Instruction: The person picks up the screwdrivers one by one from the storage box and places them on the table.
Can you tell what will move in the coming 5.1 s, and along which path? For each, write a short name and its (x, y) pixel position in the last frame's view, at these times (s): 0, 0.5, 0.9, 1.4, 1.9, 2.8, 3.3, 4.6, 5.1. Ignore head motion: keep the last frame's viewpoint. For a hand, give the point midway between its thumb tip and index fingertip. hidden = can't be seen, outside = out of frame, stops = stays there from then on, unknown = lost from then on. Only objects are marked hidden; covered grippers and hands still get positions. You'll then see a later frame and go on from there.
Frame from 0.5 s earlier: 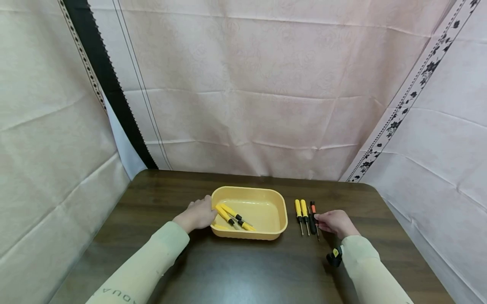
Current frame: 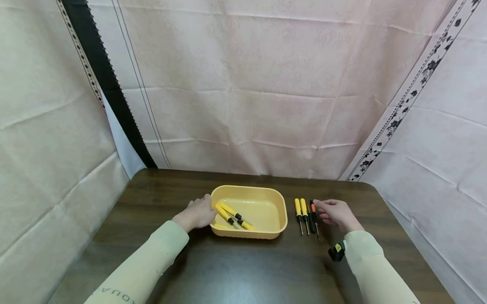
yellow-handled screwdriver: (234, 213) (234, 213) (234, 213) (234, 213) (234, 213) (234, 213) (234, 213) (236, 211) (248, 200)
right hand: (315, 204) (304, 195) (293, 190) (269, 189) (245, 198) (234, 212) (233, 215) (236, 215) (246, 202)

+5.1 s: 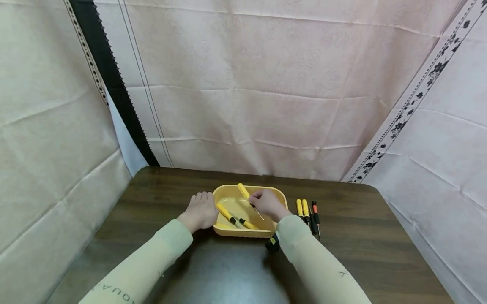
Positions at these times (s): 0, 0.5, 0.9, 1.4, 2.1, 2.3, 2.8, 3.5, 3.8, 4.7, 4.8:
yellow-handled screwdriver: (250, 199) (269, 190) (291, 188) (303, 194) (322, 206) (323, 211) (323, 216) stops
right hand: (248, 202) (267, 191) (289, 188) (301, 193) (320, 208) (321, 212) (321, 218) stops

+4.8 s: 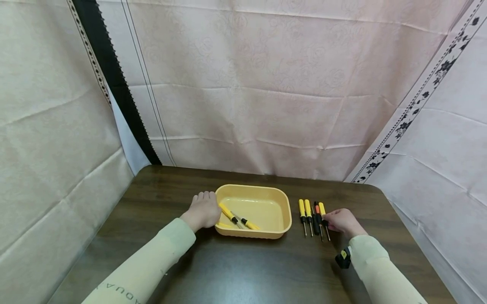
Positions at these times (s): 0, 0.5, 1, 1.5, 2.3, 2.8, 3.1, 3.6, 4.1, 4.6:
yellow-handled screwdriver: (247, 223) (247, 223) (247, 223) (247, 223) (247, 223) (247, 222) (249, 220) (254, 213) (269, 198) (302, 198)
right hand: (323, 219) (322, 200) (295, 189) (266, 198) (249, 221) (248, 224) (249, 222) (253, 216) (267, 201) (301, 200)

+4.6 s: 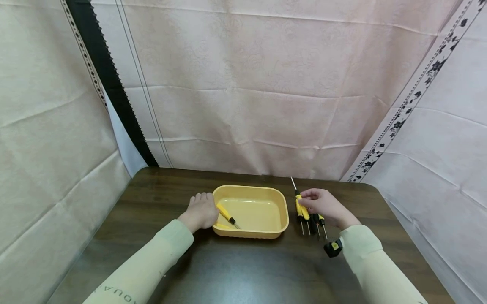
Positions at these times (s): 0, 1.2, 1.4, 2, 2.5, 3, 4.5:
yellow-handled screwdriver: (299, 198) (329, 219) stops
right hand: (298, 199) (328, 221) (328, 222) (327, 224) (327, 224) (327, 224) (321, 199)

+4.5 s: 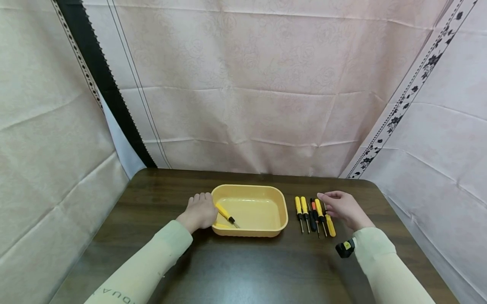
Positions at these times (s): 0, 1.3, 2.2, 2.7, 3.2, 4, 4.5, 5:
yellow-handled screwdriver: (228, 215) (228, 215) (227, 216) (231, 213) (231, 213) (234, 207) (248, 193) (268, 186)
right hand: (320, 196) (255, 194) (227, 217) (229, 216) (228, 218) (231, 211) (244, 193) (264, 184)

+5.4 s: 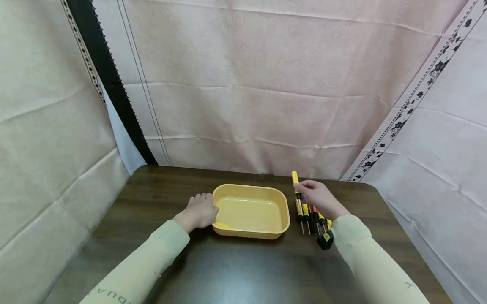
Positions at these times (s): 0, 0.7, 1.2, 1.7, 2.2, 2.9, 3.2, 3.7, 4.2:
yellow-handled screwdriver: (297, 190) (333, 209) (335, 216) stops
right hand: (294, 187) (330, 206) (333, 213) stops

